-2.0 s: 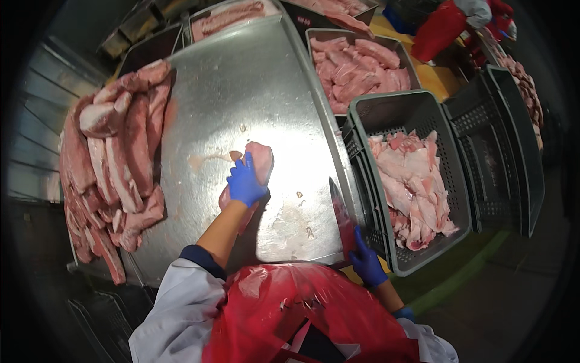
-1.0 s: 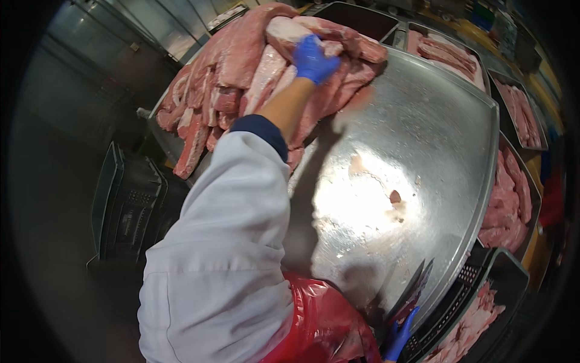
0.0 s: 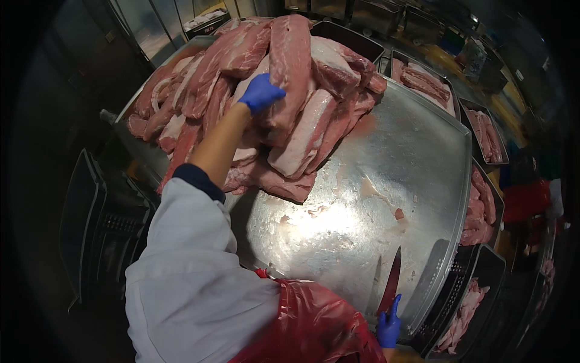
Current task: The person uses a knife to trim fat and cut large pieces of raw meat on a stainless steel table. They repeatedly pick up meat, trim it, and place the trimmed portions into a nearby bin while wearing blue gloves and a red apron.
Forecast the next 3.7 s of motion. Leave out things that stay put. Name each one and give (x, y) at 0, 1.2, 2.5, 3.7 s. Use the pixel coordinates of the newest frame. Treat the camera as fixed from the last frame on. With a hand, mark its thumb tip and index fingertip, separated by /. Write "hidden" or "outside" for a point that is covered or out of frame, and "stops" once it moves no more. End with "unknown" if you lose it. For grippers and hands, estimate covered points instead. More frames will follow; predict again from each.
large butcher knife: (391, 286) (408, 232) (383, 244) (397, 333)
long pork loin with fat cap: (288, 77) (365, 235) (374, 236) (358, 219)
left hand: (285, 91)/(279, 87) (371, 225)/(377, 195) (371, 232)/(379, 204) (355, 211)/(356, 205)
right hand: (384, 315)/(401, 296) (403, 240)/(420, 225) (380, 248)/(391, 227) (384, 355)/(404, 338)

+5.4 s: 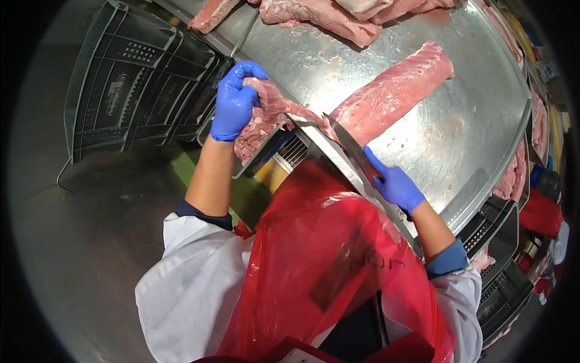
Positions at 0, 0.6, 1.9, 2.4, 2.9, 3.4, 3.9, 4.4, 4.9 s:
large butcher knife: (355, 152) (429, 149) (460, 152) (450, 152) (454, 198) (453, 130) (438, 142) (435, 149) (428, 151)
long pork loin with fat cap: (391, 95) (391, 95) (403, 122) (401, 123) (408, 131) stops
left hand: (255, 85)/(261, 74) (299, 81)/(295, 58) (391, 145)/(399, 108) (388, 144)/(403, 115) (430, 142)/(427, 114) (442, 110)/(431, 109) (446, 109)/(435, 107) (444, 107)/(439, 107) (453, 100)/(452, 101)
right hand: (370, 170)/(363, 138) (422, 183)/(440, 152) (454, 157)/(468, 146) (447, 157)/(461, 143) (440, 216)/(461, 197) (448, 138)/(463, 129) (441, 145)/(449, 127) (437, 153)/(442, 125) (430, 160)/(435, 130)

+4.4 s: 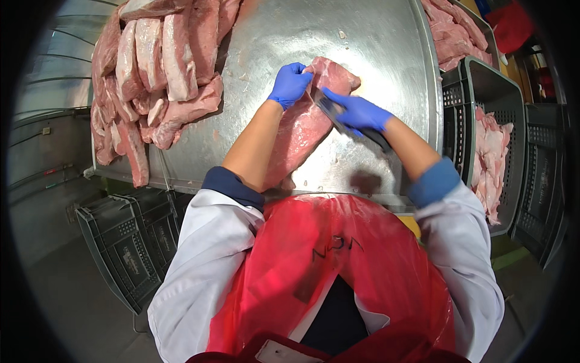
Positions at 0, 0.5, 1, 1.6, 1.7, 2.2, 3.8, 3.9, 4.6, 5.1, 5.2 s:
large butcher knife: (335, 113) (329, 123) (321, 148) (292, 166) (288, 162) (224, 160) (416, 178) (419, 173) (404, 96) (377, 116) (366, 122)
long pork loin with fat cap: (306, 120) (297, 126) (291, 132) (277, 134) (277, 134) (277, 134) (322, 113) (331, 113) (325, 119) (334, 112) (333, 111)
thin pink meat strip: hidden (298, 78) (283, 87) (237, 105) (229, 106) (169, 166) hidden hidden hidden hidden hidden
left hand: (310, 72)/(308, 78) (300, 66)/(303, 65) (285, 59)/(291, 57) (220, 48)/(230, 43) (210, 46)/(216, 42) (74, 111)/(71, 99) (310, 152)/(307, 145) (316, 154)/(313, 136) (352, 135)/(350, 108) (354, 114)/(351, 113) (352, 113)/(349, 113)
right hand: (339, 116)/(323, 88) (338, 129)/(319, 102) (330, 152)/(313, 124) (307, 173)/(292, 146) (298, 168)/(282, 142) (256, 167)/(241, 147) (412, 192)/(427, 164) (412, 190)/(428, 162) (398, 107)/(417, 84) (375, 131)/(390, 103) (371, 149)/(379, 119)

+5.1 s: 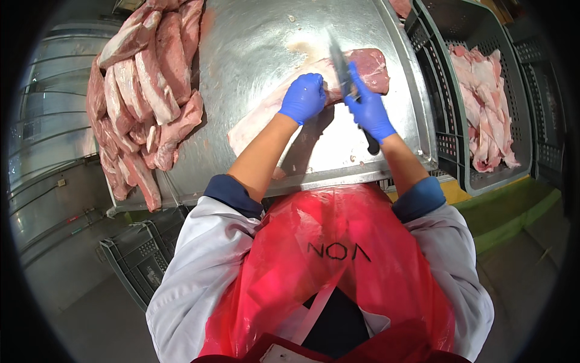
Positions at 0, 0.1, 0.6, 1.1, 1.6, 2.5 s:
large butcher knife: (345, 82) (338, 92) (339, 109) (329, 124) (309, 112) (296, 140)
narrow fat strip: hidden hidden hidden (299, 78) (284, 72) (227, 97)
left hand: (323, 88)/(319, 88) (320, 87)/(317, 88) (309, 77)/(308, 80) (298, 61)/(299, 63) (276, 46)/(280, 47) (186, 50)/(186, 53)
right hand: (349, 98)/(354, 65) (352, 117)/(350, 84) (350, 127)/(344, 96) (340, 139)/(332, 106) (312, 120)/(305, 90) (312, 157)/(299, 127)

